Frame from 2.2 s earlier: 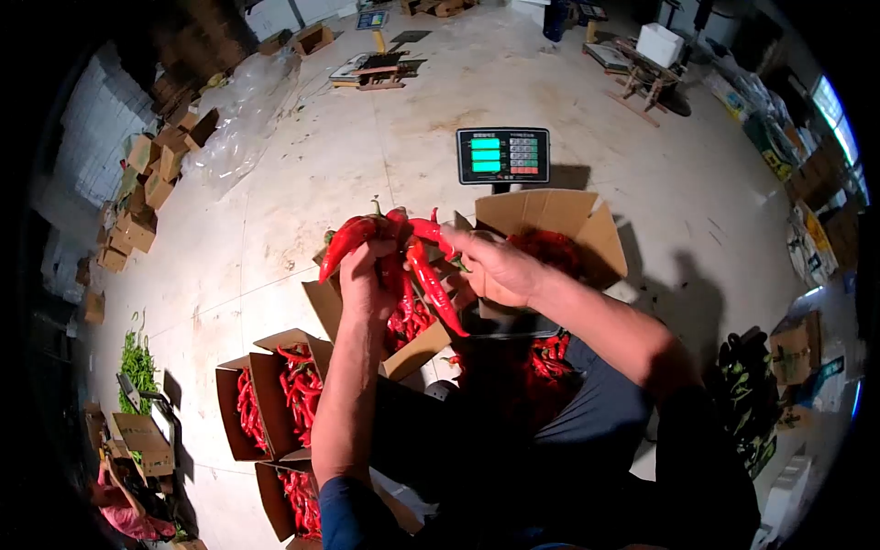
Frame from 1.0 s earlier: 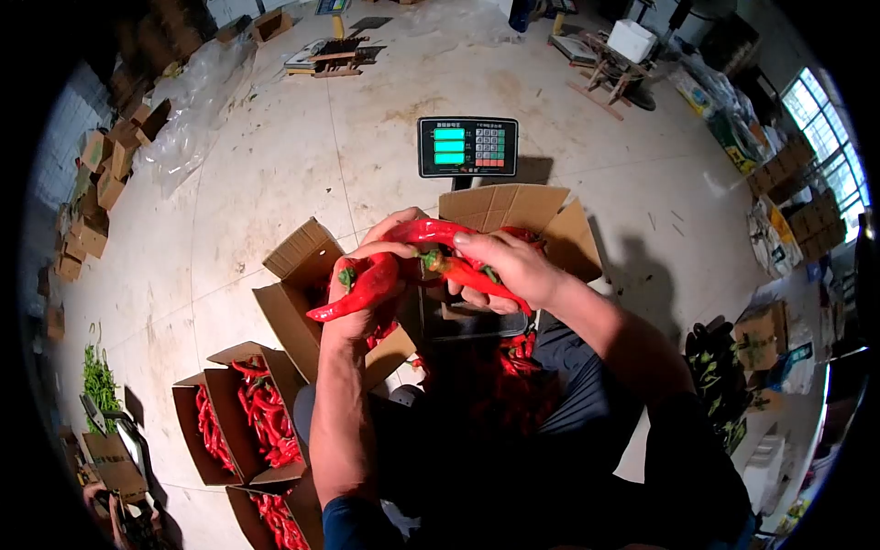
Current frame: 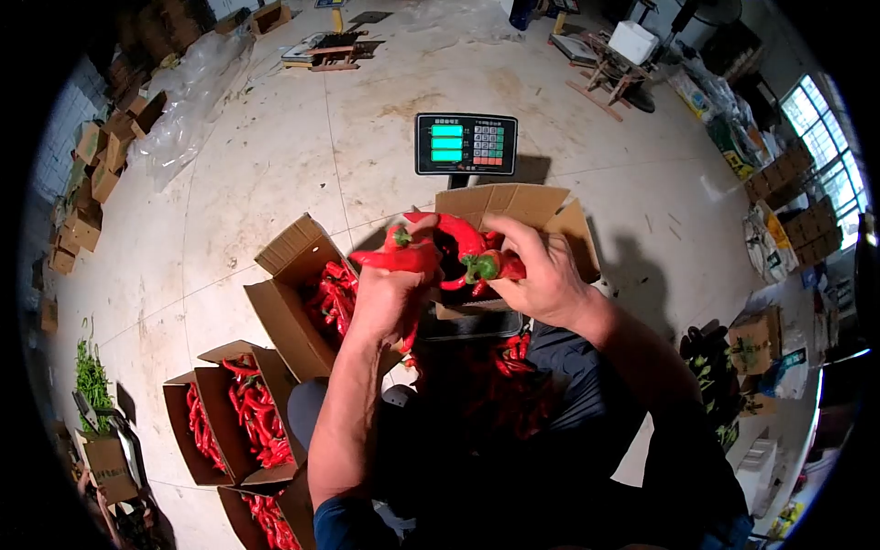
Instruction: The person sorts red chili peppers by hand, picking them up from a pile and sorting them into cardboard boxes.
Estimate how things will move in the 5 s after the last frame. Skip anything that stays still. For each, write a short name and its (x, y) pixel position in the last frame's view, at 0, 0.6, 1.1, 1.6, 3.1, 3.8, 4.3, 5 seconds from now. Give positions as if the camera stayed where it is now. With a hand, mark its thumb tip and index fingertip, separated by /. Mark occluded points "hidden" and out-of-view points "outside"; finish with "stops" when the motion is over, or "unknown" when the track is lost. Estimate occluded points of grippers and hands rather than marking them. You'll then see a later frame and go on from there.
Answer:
red chili pepper with orange shoulder: (503, 265) (523, 208) (537, 234) (532, 213) (501, 233) (469, 248) (475, 244) hidden
curved red chili pepper: (463, 238) (464, 223) (499, 241) (511, 256) hidden hidden hidden hidden
red chili pepper with green stem: (400, 257) (393, 251) (269, 237) (297, 246) (397, 257) (392, 254) (399, 253) (241, 285)
long wrinkled red chili pepper: (410, 330) (425, 315) (326, 291) (349, 310) (411, 318) (405, 316) (411, 315) (310, 323)
hooked red chili pepper: hidden (459, 274) (331, 230) (365, 243) (450, 284) (445, 278) (454, 273) (303, 267)
left hand: (428, 274)/(431, 223) (429, 266)/(434, 246) (308, 223)/(305, 213) (336, 237)/(336, 228) (433, 257)/(429, 249) (433, 264)/(429, 241) (441, 267)/(434, 246) (281, 265)/(269, 247)
right hand: (486, 273)/(487, 230) (491, 215)/(481, 213) (514, 211)/(505, 221) (515, 218)/(502, 209) (486, 250)/(510, 240) (522, 239)/(503, 239) (509, 244)/(502, 232) (453, 406)/(458, 403)

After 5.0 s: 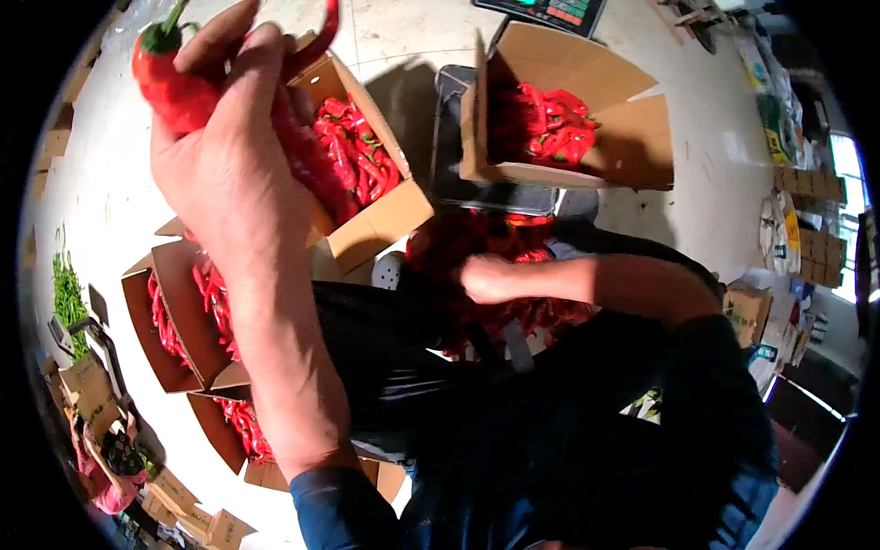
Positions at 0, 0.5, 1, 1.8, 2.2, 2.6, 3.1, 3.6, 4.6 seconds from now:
red chili pepper with green stem: (176, 91) (233, 62) (251, 56) (255, 34) (265, 30) (496, 162) (532, 135) (471, 100) (522, 98)
long wrinkled red chili pepper: (311, 159) (336, 120) (356, 139) (351, 125) (334, 138) (461, 283) (499, 252) (461, 236) (519, 228)
hooked red chili pepper: (314, 47) (349, 45) (385, 58) (382, 43) (396, 49) (561, 231) hidden hidden (593, 181)
curved red chili pepper with long stem: hidden hidden hidden hidden (503, 242) (601, 192) (594, 179) (535, 135) (585, 130)
bent glossy red chili pepper: hidden hidden hidden hidden (548, 266) (649, 245) (649, 221) (644, 208) hidden
left hand: (268, 37)/(251, 16) (284, 34)/(297, 10) (323, 31)/(332, 10) (333, 15)/(336, 4) (350, 23)/(344, 8) (566, 230)/(556, 150) (587, 182)/(574, 140) (534, 134)/(523, 105) (574, 114)/(570, 114)
right hand: (466, 289)/(472, 286) (407, 248)/(414, 247) (405, 261)/(412, 257) (414, 243)/(420, 250) (547, 240)/(538, 259) (664, 197)/(634, 220) (649, 173)/(638, 214) (645, 170)/(623, 200) (666, 227)/(711, 208)

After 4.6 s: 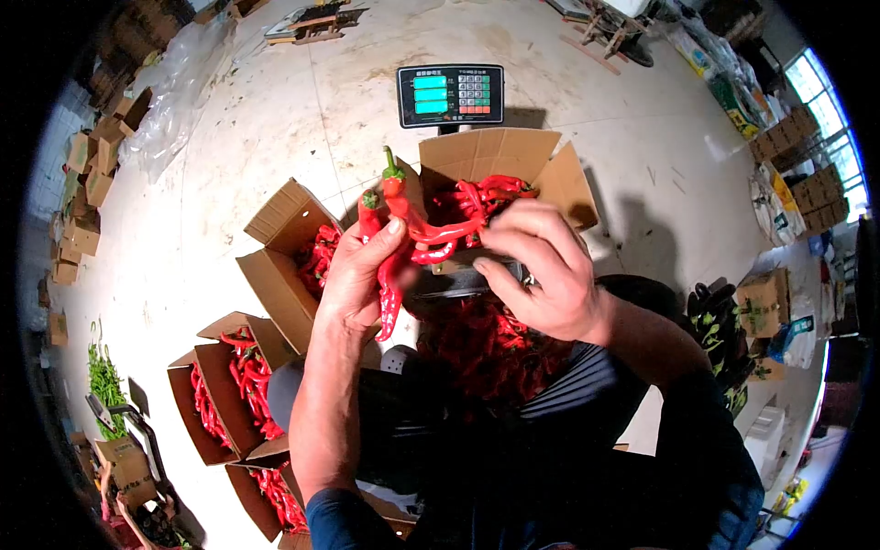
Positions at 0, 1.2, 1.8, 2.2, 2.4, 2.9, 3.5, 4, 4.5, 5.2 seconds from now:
red chili pepper with green stem: (370, 223) (378, 212) (374, 221) (366, 214) (379, 212) (385, 213) (389, 208) (393, 213) (379, 202) (387, 210)
long wrinkled red chili pepper: (389, 294) (411, 290) (410, 283) (410, 278) (416, 281) (421, 284) (421, 282) (420, 282) (412, 278) (419, 283)
hooked red chili pepper: (433, 253) (450, 258) (445, 243) (439, 228) (446, 234) (450, 237) (440, 236) (444, 244) (448, 189) (454, 214)
curved red chili pepper with long stem: (417, 224) (431, 229) (449, 194) (442, 200) (458, 211) (459, 211) hidden hidden hidden hidden
left hand: (397, 220)/(410, 217) (403, 208)/(423, 186) (413, 216)/(410, 194) (409, 207)/(404, 194) (418, 208)/(416, 205) (415, 204)/(420, 205) (426, 228)/(398, 162) (433, 223)/(408, 166) (395, 199)/(410, 190) (411, 215)/(423, 196)
right hand: (484, 262)/(492, 235) (464, 239)/(451, 228) (488, 203)/(475, 213) (492, 227)/(472, 188) (483, 223)/(474, 213) (485, 208)/(479, 211) (466, 239)/(453, 239) (456, 232)/(440, 261) (477, 209)/(477, 205) (495, 208)/(483, 193)

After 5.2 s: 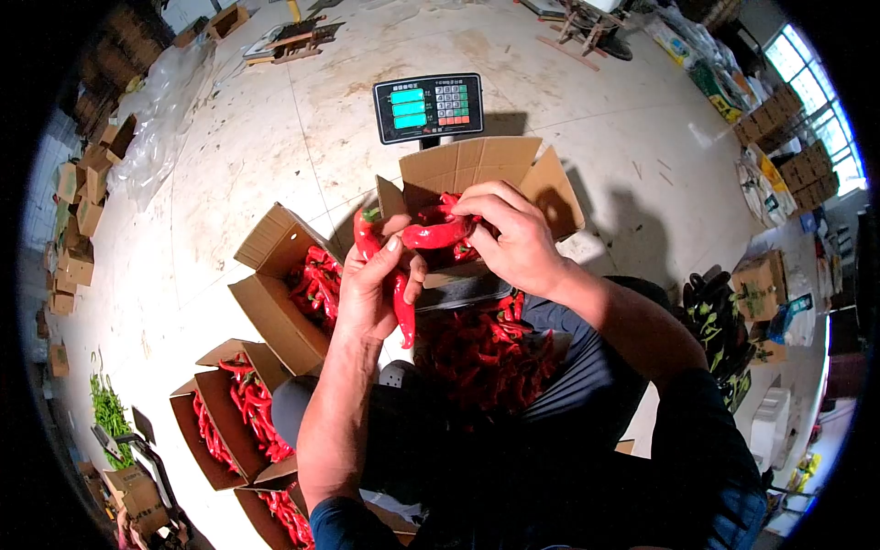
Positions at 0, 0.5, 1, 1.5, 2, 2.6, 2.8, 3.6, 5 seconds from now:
red chili pepper with green stem: (367, 236) (377, 237) (379, 235) (392, 223) (428, 252) (436, 226) (437, 235) (459, 184) hidden
long wrinkled red chili pepper: (404, 307) (401, 307) (403, 305) (405, 311) (409, 316) (416, 308) (417, 307) (391, 286) (422, 222)
hooked red chili pepper: (435, 235) (442, 245) (437, 253) hidden hidden hidden hidden hidden hidden
left hand: (391, 240)/(403, 218) (404, 240)/(411, 228) (406, 238)/(411, 226) (396, 233)/(423, 245) (374, 221)/(449, 254) (407, 235)/(423, 230) (408, 232)/(423, 227) (299, 231)/(361, 192) (399, 236)/(394, 204)
right hand: (475, 225)/(462, 212) (468, 229)/(457, 204) (462, 240)/(448, 224) (462, 194)/(454, 200) (438, 221)/(431, 221) (468, 246)/(456, 223) (467, 244)/(448, 220) (484, 179)/(502, 129) (442, 215)/(437, 221)

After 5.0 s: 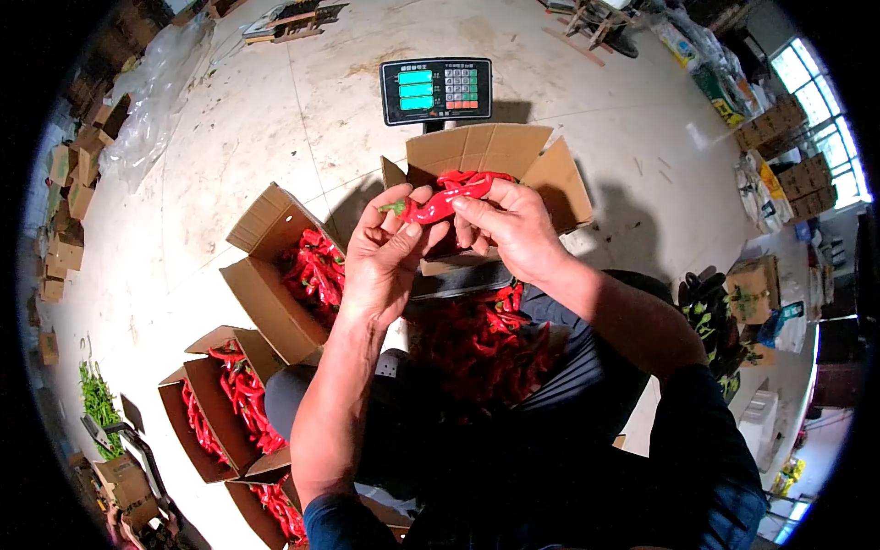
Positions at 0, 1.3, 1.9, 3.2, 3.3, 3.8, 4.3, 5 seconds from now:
long wrinkled red chili pepper: (437, 206) (307, 253) hidden hidden hidden hidden hidden hidden
bunch of red chili peppers: hidden hidden (313, 248) (308, 252) (300, 255) (260, 272) (253, 183) (314, 176)
long pointed red chili pepper: hidden hidden hidden hidden hidden hidden (333, 241) (390, 193)
short red chili pepper: hidden hidden hidden hidden hidden hidden (295, 251) (369, 217)
left hand: (412, 220)/(407, 186) (313, 252)/(297, 249) (343, 256)/(316, 252) (325, 253)/(311, 262) (315, 255)/(308, 260) (245, 250)/(253, 247) (214, 170)/(246, 146) (281, 146)/(303, 140)
right hand: (460, 200)/(453, 206) (512, 203)/(513, 176) (501, 237)/(497, 207) (484, 261)/(475, 234) (478, 265)/(473, 236) (466, 276)/(457, 247) (403, 250)/(393, 182) (403, 227)/(424, 237)

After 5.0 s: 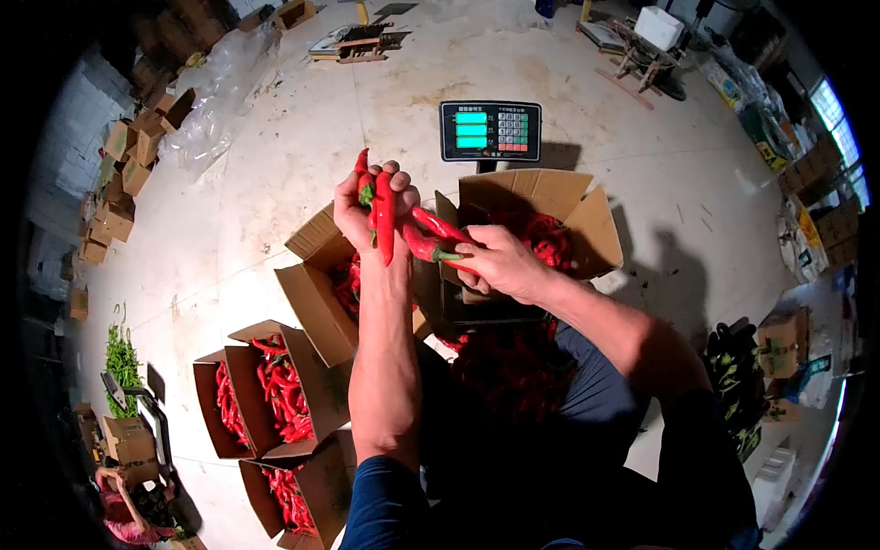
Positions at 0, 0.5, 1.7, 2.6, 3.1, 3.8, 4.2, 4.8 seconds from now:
bunch of red chili peppers: (377, 203) (397, 214) (441, 215) (439, 213) (447, 215) (449, 219) stops
long pointed red chili pepper: (440, 227) (490, 176) (506, 184) (508, 188) (521, 180) (529, 178) (507, 177) (495, 194)
short red chili pepper: (421, 245) (476, 196) (484, 208) (482, 206) (491, 212) (498, 214) (491, 226) (494, 238)
left hand: (351, 175)/(371, 173) (406, 204)/(418, 190) (462, 195)/(463, 187) (462, 195)/(457, 191) (473, 202)/(472, 199) (472, 205)/(471, 193) (469, 201)/(474, 191) (477, 208)/(479, 202)
right hand: (448, 256)/(465, 267) (500, 200)/(468, 209) (490, 207)/(480, 205) (491, 223)/(486, 218) (502, 221)/(493, 213) (509, 221)/(511, 211) (514, 196)/(508, 210) (499, 221)/(494, 205)

